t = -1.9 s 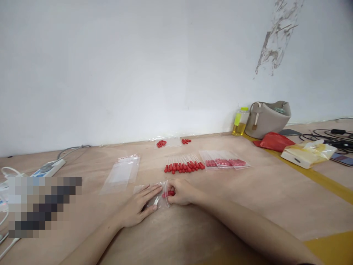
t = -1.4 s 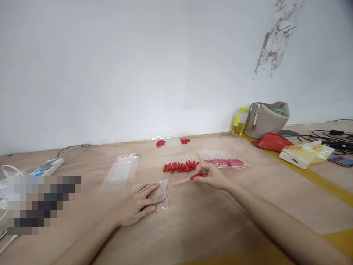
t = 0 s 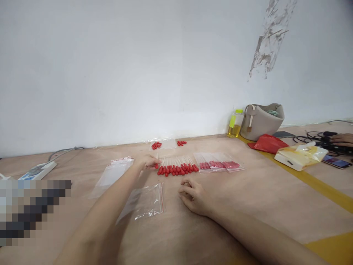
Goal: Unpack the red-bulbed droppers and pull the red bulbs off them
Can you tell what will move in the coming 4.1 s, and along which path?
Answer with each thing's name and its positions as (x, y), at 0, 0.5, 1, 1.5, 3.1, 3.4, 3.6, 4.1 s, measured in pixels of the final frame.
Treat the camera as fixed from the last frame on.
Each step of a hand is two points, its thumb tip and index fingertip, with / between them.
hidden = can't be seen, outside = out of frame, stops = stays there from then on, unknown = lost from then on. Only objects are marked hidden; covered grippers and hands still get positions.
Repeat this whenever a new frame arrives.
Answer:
clear zip bag: (143, 202) (143, 202) (147, 201) (146, 204) (113, 175) (107, 182) stops
clear zip bag: (216, 162) (216, 162) (216, 162) (216, 162) (221, 152) (178, 187) (168, 194) (162, 201)
bunch of red-bulbed droppers: (155, 164) (156, 171) stops
left hand: (164, 163)/(158, 162) (163, 166)/(156, 167) (151, 196)/(156, 188) (146, 191)/(150, 187) (111, 168)/(105, 167) (144, 178)/(144, 174) (167, 200)/(171, 184) (167, 193)/(174, 188)
right hand: (184, 196)/(180, 195) (183, 196)/(180, 197) (175, 206)/(170, 201) (165, 214)/(163, 206) (236, 148)/(238, 153) (194, 170)/(196, 176) (176, 183)/(180, 188) (174, 198)/(177, 189)

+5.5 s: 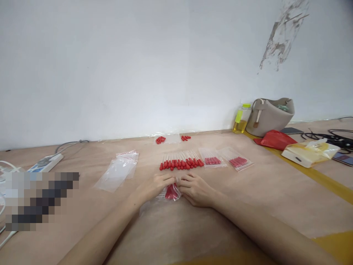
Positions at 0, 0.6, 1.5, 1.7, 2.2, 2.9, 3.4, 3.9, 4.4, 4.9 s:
bunch of red-bulbed droppers: hidden (170, 188) (183, 183) (187, 180) (186, 163) (157, 160) (159, 161) (157, 166) stops
left hand: (170, 181)/(175, 185) (165, 200)/(169, 182) (165, 199)/(168, 184) (166, 199)/(169, 186) (169, 174)/(175, 175) (163, 156)/(159, 161) (165, 157)/(160, 159) (163, 160)/(159, 160) (160, 159)/(157, 162) (163, 207)/(170, 190)
right hand: (182, 192)/(181, 195) (176, 193)/(174, 192) (183, 186)/(183, 183) (189, 180)/(189, 178) (189, 166)/(187, 162) (192, 184)/(188, 181) (192, 183)/(188, 183) (191, 184)/(187, 184) (190, 187)/(186, 187) (178, 198)/(178, 199)

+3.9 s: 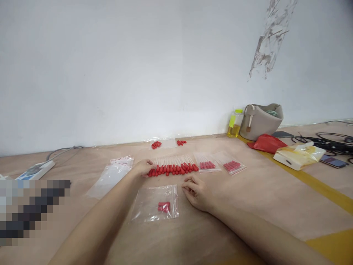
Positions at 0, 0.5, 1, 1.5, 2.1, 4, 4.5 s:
bunch of red-bulbed droppers: (162, 207) (162, 207) (163, 206) (165, 201) (174, 200) hidden (153, 171)
left hand: (159, 166)/(154, 166) (155, 164)/(153, 168) (157, 214)/(164, 196) (160, 206)/(165, 189) unknown
right hand: (185, 190)/(181, 189) (184, 193)/(180, 193) (172, 204)/(172, 205) (169, 205)/(167, 205) (179, 207)/(178, 201) (191, 191)/(190, 185) (192, 192)/(190, 186)

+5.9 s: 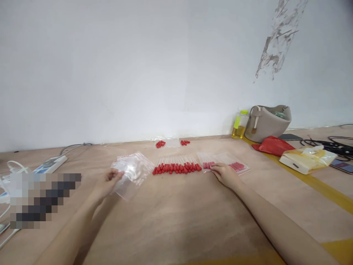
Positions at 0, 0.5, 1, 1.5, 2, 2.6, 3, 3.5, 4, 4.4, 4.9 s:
clear zip bag: (134, 175) (120, 174) (113, 179) stops
clear zip bag: (210, 162) (226, 152) (172, 195) (168, 199) (168, 203) (168, 202) (169, 201) (169, 198) (168, 195) stops
red-bulbed droppers: hidden hidden hidden hidden hidden hidden hidden hidden (175, 188) (180, 183) (209, 153)
left hand: (126, 173)/(121, 178) (115, 174)/(111, 170) (164, 202)/(167, 185) (165, 206)/(170, 186) (182, 194)/(185, 198) (178, 192)/(183, 195) (178, 192)/(178, 197) (172, 190)/(176, 181) (170, 200)/(171, 183) (169, 200)/(170, 183) (167, 200)/(169, 186)
right hand: (214, 170)/(210, 171) (237, 150)/(238, 153) (184, 181)/(185, 186) (187, 203)/(185, 188) (187, 202)/(186, 201) (186, 194)/(185, 198) (185, 195)/(184, 200) (183, 191)/(181, 193) (176, 193)/(178, 189) (177, 187)/(176, 187) (210, 155)/(208, 153)

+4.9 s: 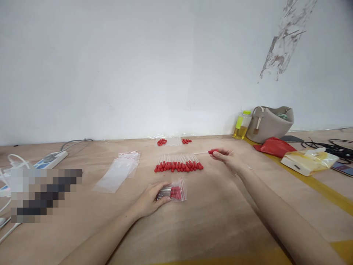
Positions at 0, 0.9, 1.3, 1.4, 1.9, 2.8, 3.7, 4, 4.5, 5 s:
red-bulbed droppers: (211, 152) (201, 164) (202, 164) (202, 164) (202, 165) (202, 165) hidden hidden hidden hidden
red-bulbed droppers: hidden hidden hidden hidden (174, 189) (183, 185) (200, 165) (200, 165) (204, 164) (204, 164)
right hand: (212, 154)/(210, 152) (199, 166)/(199, 162) (199, 169)/(200, 161) (200, 169)/(201, 161) (190, 184)/(190, 186) (183, 189)/(184, 185) (201, 166)/(196, 163) (199, 169)/(195, 162) (192, 185)/(194, 188) (183, 196)/(184, 196)

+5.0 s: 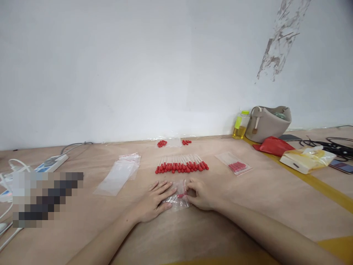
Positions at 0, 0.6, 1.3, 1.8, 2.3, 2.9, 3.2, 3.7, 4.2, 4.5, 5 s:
clear zip bag: (172, 195) (170, 198) (163, 204) (159, 207) (120, 177) (112, 183) stops
clear zip bag: (234, 163) (234, 163) (234, 163) (233, 162) (215, 173) (172, 199) (179, 208) (191, 210) (185, 199) (184, 193) (182, 199)
red-bulbed dropper: (181, 196) (207, 156) (206, 165) stops
left hand: (170, 206)/(176, 189) (175, 208)/(182, 191) (162, 190)/(157, 189) (154, 188)/(149, 188) (111, 172)/(104, 175) (169, 208)/(175, 187) (173, 208)/(177, 200) (167, 190)/(168, 185) (179, 194)/(178, 193) (173, 192)/(171, 191) (173, 195)/(170, 194)
right hand: (185, 197)/(186, 197) (208, 158)/(208, 158) (214, 158)/(215, 159) (235, 165)/(243, 169) unknown

